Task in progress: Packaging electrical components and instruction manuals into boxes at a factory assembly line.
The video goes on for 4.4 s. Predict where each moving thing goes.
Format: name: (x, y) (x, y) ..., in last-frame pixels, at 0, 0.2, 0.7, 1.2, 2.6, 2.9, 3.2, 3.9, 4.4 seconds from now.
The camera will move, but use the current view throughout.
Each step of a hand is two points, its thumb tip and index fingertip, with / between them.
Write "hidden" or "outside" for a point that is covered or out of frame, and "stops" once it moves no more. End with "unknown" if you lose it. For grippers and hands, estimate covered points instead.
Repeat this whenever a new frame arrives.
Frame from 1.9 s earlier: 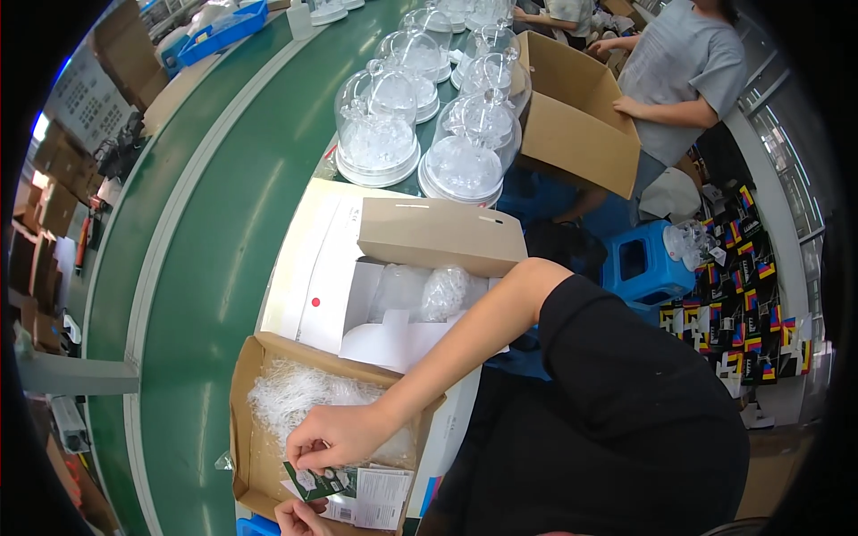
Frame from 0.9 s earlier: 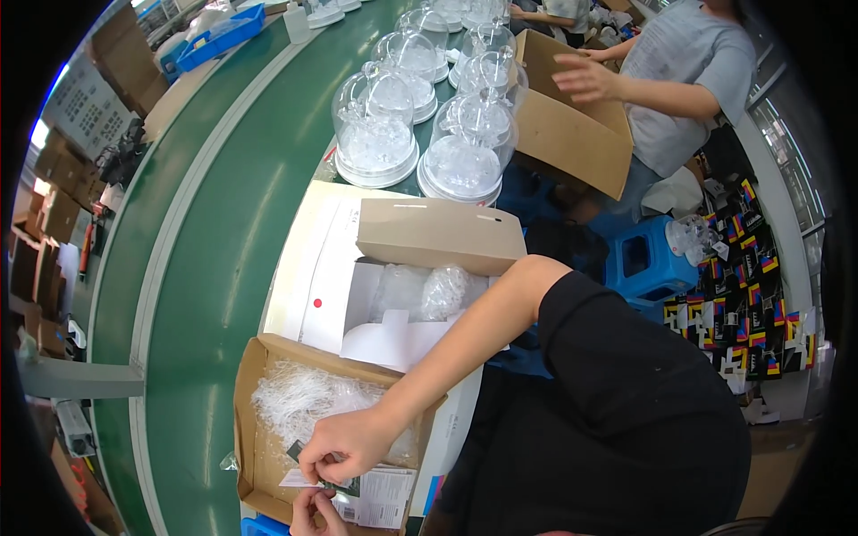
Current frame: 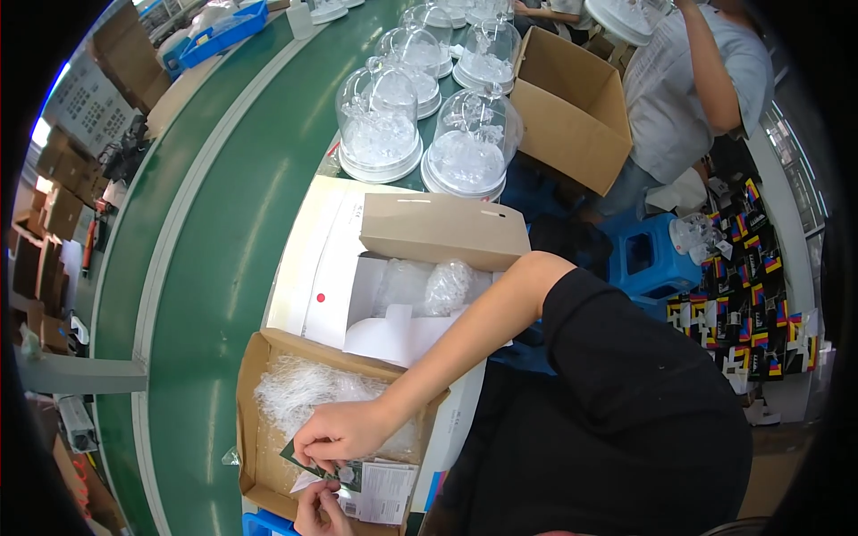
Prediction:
green and white folded hang tag: (316, 470) (315, 471) (318, 472) (321, 475) (330, 480) stops
left hand: (325, 490)/(324, 482) (322, 488)/(321, 480) (313, 501)/(308, 493) (323, 489)/(316, 478) (344, 484)/(311, 476) (344, 485)/(311, 476) (342, 485)/(312, 477) stops
right hand: (316, 453)/(317, 466) (316, 455)/(309, 460) (308, 457)/(317, 454) (319, 475)/(316, 469) (350, 481)/(343, 476) (348, 482)/(340, 474) (345, 481)/(338, 473) (349, 484)/(341, 472) (342, 480)/(337, 470)

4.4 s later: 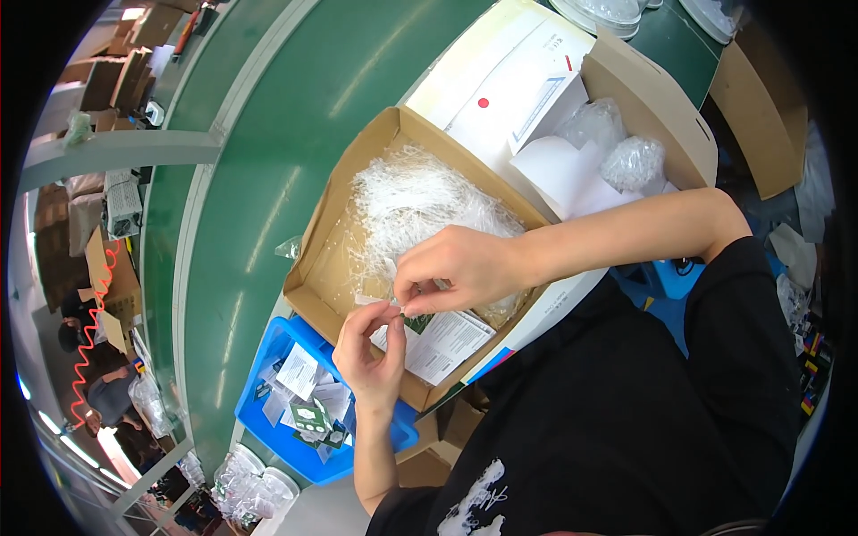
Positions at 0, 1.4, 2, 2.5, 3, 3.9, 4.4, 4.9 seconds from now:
right hand: (415, 316)/(413, 301) (417, 321)/(417, 306) (419, 319)/(417, 309) (420, 321)/(421, 311) (420, 317)/(417, 309) (423, 312)/(422, 304) (427, 314)/(425, 306) (430, 314)/(430, 307)

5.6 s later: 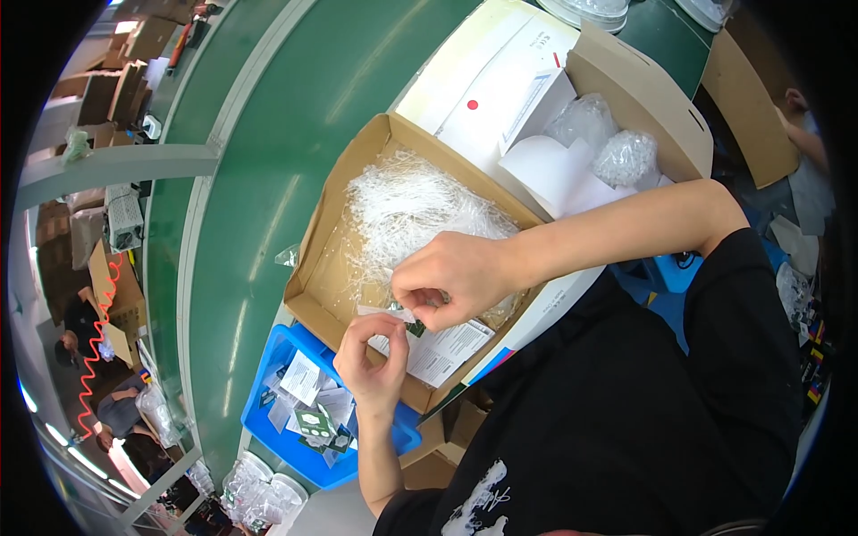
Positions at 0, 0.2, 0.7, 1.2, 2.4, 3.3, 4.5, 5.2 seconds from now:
green and white folded hang tag: hidden hidden hidden hidden (411, 328) (431, 326) (427, 327) (420, 339)
left hand: (401, 325)/(389, 325) (400, 323)/(388, 322) (393, 324)/(386, 322) (391, 312)/(384, 306) (247, 361)/(224, 352) (448, 332)/(430, 314) (415, 324)/(400, 312) (398, 327)/(385, 313)
right hand: (425, 314)/(424, 305) (425, 311)/(425, 301) (418, 315)/(417, 308) (418, 305)/(415, 296) (424, 287)/(421, 283) (427, 299)/(424, 289) (416, 294)/(408, 286) (413, 309)/(404, 295)

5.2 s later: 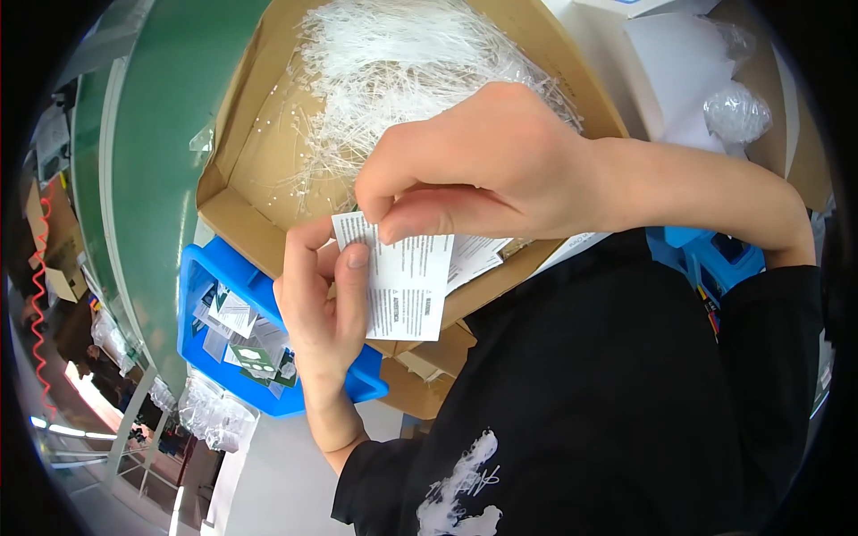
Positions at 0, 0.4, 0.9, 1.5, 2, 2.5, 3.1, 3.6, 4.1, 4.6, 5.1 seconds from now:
green and white folded hang tag: (399, 277) (385, 235) (329, 248) (340, 231) (359, 282) (344, 229) (384, 253) (382, 251) (389, 271) (384, 228) (381, 191)
thin white plastic loop fastener: hidden hidden hidden hidden hidden hidden (378, 212) (351, 250) hidden hidden hidden
left hand: (362, 247)/(342, 225) (364, 250)/(288, 188) (278, 246)/(217, 203) (366, 244)/(348, 225) (350, 255)/(323, 205) (321, 240)/(298, 190) (373, 251)/(366, 230) (403, 255)/(379, 224) (354, 257)/(375, 242) (384, 232)/(394, 234) (375, 214)/(355, 178)
right hand: (398, 240)/(384, 213) (389, 217)/(357, 203) (395, 235)/(390, 217) (408, 243)/(405, 227) (436, 283)/(452, 263) (425, 240)/(429, 239) (391, 216)/(379, 199) (394, 206)/(374, 203) (411, 217)/(399, 211) (409, 230)/(402, 220) (398, 202)/(397, 193)

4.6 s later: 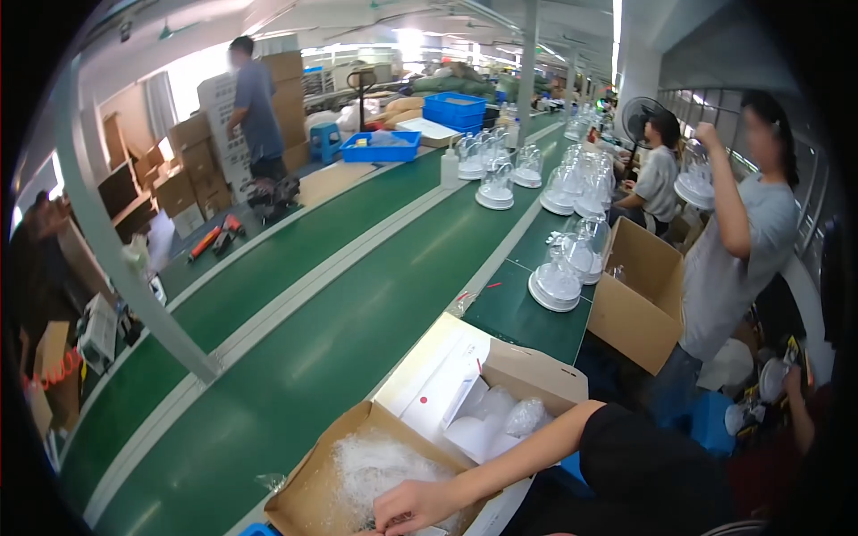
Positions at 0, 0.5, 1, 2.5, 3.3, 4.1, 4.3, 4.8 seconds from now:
green and white folded hang tag: (378, 533) (373, 520) (377, 534) outside outside outside stops
left hand: (378, 534)/outside (370, 534)/(358, 517) (380, 535)/(367, 520) outside/(372, 526) outside/(375, 528) outside/(375, 525) outside/(381, 533) outside
right hand: (391, 533)/(386, 529) (383, 523)/(382, 520) (394, 515)/(396, 507) (401, 519)/(404, 512) (399, 520)/(400, 513) (395, 528)/(394, 521) (399, 531)/(395, 524) (395, 526)/(388, 521)

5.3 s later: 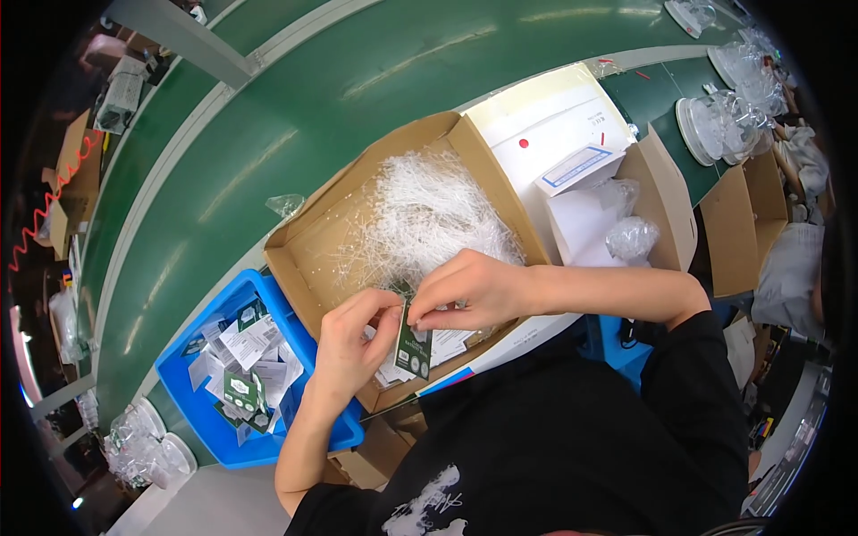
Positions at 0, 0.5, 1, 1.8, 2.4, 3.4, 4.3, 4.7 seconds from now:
green and white folded hang tag: (414, 342) (416, 336) (408, 360) (380, 344) (388, 348) (391, 359) stops
left hand: (395, 312)/(397, 305) (390, 317)/(391, 313) (379, 319)/(381, 329) (365, 297)/(367, 295) (377, 306)/(380, 304) (395, 320)/(388, 274) (384, 319)/(373, 274) (383, 317)/(375, 276)
right hand: (426, 328)/(417, 323) (418, 289)/(406, 286) (412, 322)/(403, 321) (408, 311)/(396, 305) (408, 313)/(401, 312) stops

